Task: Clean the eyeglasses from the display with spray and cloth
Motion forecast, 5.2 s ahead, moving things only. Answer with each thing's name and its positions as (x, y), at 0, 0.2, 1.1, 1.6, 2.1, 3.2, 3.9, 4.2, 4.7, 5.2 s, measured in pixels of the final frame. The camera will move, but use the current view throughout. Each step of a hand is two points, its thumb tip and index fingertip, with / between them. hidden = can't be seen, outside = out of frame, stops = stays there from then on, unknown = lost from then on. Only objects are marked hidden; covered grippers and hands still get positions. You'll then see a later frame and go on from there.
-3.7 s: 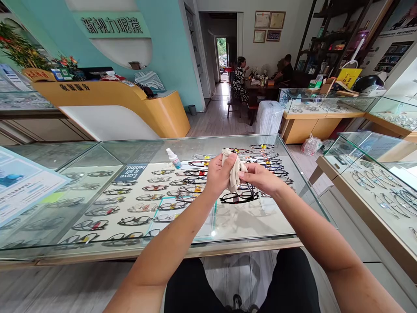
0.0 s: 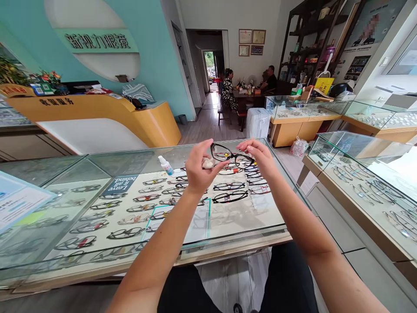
black thick-framed eyeglasses with orange sticker: (233, 156) (221, 134) (210, 99) (219, 97) (220, 98) (221, 102) (224, 101) (224, 102) (218, 101) (219, 97)
beige cleaning cloth: (207, 163) (190, 147) (169, 118) (176, 118) (179, 119) (182, 119) (183, 120) (183, 118) (177, 116) (178, 114)
left hand: (230, 163)/(211, 142) (219, 144)/(189, 119) (210, 112)/(172, 91) (209, 110)/(187, 92) (211, 112)/(192, 98) (214, 115)/(189, 97) (212, 113)/(196, 102) (213, 114)/(197, 103) (211, 113)/(186, 92) (208, 109)/(188, 88)
right hand: (245, 146)/(242, 151) (249, 129)/(247, 127) (233, 116)/(243, 88) (242, 111)/(248, 85) (242, 112)/(249, 88) (240, 116)/(246, 98) (240, 112)/(250, 93) (242, 112)/(249, 91) (239, 115)/(245, 95) (238, 111)/(245, 88)

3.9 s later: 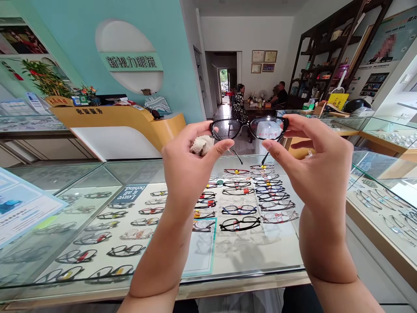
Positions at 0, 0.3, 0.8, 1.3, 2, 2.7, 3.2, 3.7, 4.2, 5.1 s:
black thick-framed eyeglasses with orange sticker: (248, 128) (248, 128) (241, 127) (242, 123) (243, 122) (240, 121) (241, 121) stops
left hand: (234, 139)/(217, 126) (235, 141)/(217, 126) (233, 141)/(208, 118) (230, 135)/(210, 112) (233, 136)/(211, 109) (229, 138)/(197, 112) (232, 139)/(198, 112) (233, 139)/(201, 112) (231, 136)/(208, 108) (229, 151)/(190, 114)
right hand: (267, 141)/(279, 120) (269, 141)/(278, 119) (264, 142)/(270, 120) (263, 139)/(273, 114) (266, 137)/(276, 110) (267, 139)/(276, 106) (275, 132)/(275, 107) (288, 127)/(276, 109) (293, 127)/(279, 111) (285, 117)/(278, 116)

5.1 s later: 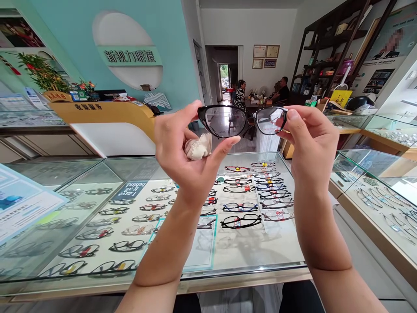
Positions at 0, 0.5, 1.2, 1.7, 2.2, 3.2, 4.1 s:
black thick-framed eyeglasses with orange sticker: (245, 120) (247, 118) (246, 116) (246, 116) (238, 119) (245, 128) (235, 180)
beige cleaning cloth: (198, 147) (201, 142) (203, 138) (205, 138) (212, 152) (222, 172) (220, 182)
left hand: (232, 148)/(192, 108) (235, 144)/(198, 103) (233, 139)/(201, 102) (238, 137)/(205, 103) unknown
right hand: (291, 113)/(283, 112) (293, 114)/(287, 112) (293, 112)/(284, 110) (293, 110)/(283, 110) (279, 115)/(271, 116) (244, 143)/(241, 131) (241, 184)/(240, 183)

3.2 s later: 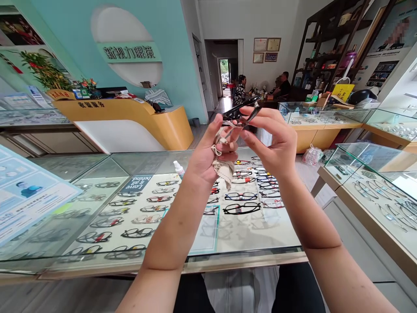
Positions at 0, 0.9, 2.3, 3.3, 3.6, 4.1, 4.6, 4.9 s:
black thick-framed eyeglasses with orange sticker: (238, 113) (235, 170) (240, 189) stops
beige cleaning cloth: (223, 162) (222, 176) (217, 172) (223, 171) (222, 172) (218, 170) (221, 172) (223, 173)
thin-framed eyeglasses with red tag: (241, 180) (241, 180) (239, 174) (250, 152) (239, 166) (236, 163) (238, 164) (240, 164)
left hand: (221, 114)/(232, 122) (227, 179)/(225, 180) (223, 173)/(222, 176) (239, 168)/(236, 171) (239, 168)/(236, 167) (235, 166)/(234, 166) (238, 168)/(235, 170) (241, 169)/(238, 170)
right hand: (242, 133)/(240, 123) (241, 176)/(240, 175) (245, 188)/(245, 192) (247, 157)/(251, 166) (238, 170)/(247, 179) (245, 162)/(245, 169) (253, 155)/(257, 153) (243, 163)/(246, 155)

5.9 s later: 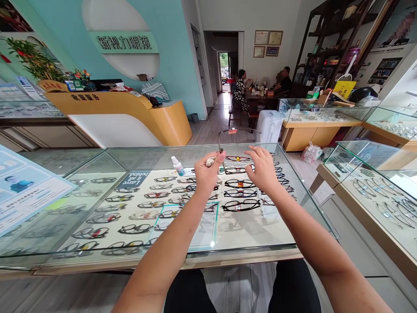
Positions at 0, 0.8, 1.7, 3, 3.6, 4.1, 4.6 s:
beige cleaning cloth: (210, 162) (211, 163) (171, 157) hidden (211, 167) (198, 157) (185, 155)
thin-framed eyeglasses with red tag: (229, 139) (247, 151) (257, 145) (237, 156) (244, 153) (247, 150) (248, 148)
small white spray bottle: (178, 167) (178, 167) (172, 158) (214, 165) (219, 166) (205, 153) (195, 158)
left hand: (225, 153)/(224, 156) (223, 152)/(222, 153) (183, 150)/(178, 151) (212, 149)/(220, 168) (225, 159)/(222, 174) (215, 153)/(211, 155) unknown
right hand: (249, 165)/(243, 154) (232, 169)/(231, 161) (242, 159)/(240, 150) (232, 173)/(224, 170) (239, 165)/(230, 161) (244, 159)/(234, 155) (248, 156)/(238, 152)

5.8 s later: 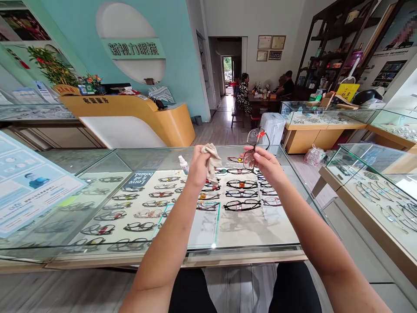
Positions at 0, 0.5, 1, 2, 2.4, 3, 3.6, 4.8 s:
beige cleaning cloth: (211, 159) (228, 169) (229, 168) (241, 164) (238, 177) (245, 180) (240, 170) (241, 177)
thin-framed eyeglasses with red tag: (255, 148) (252, 150) (250, 151) (254, 150) (249, 153) (246, 154) stops
left hand: (211, 152)/(206, 151) (227, 153)/(230, 156) (228, 160)/(228, 157) (242, 172)/(235, 172) (245, 166)/(241, 163) (250, 171)/(250, 171) (246, 163)/(246, 165) (246, 169)/(250, 166)
right hand: (253, 155)/(244, 150) (249, 158)/(241, 153) (244, 160)/(237, 155) (247, 157)/(241, 153) (243, 163)/(235, 158) (250, 162)/(240, 161) (247, 157)/(239, 161) (247, 158)/(240, 162)

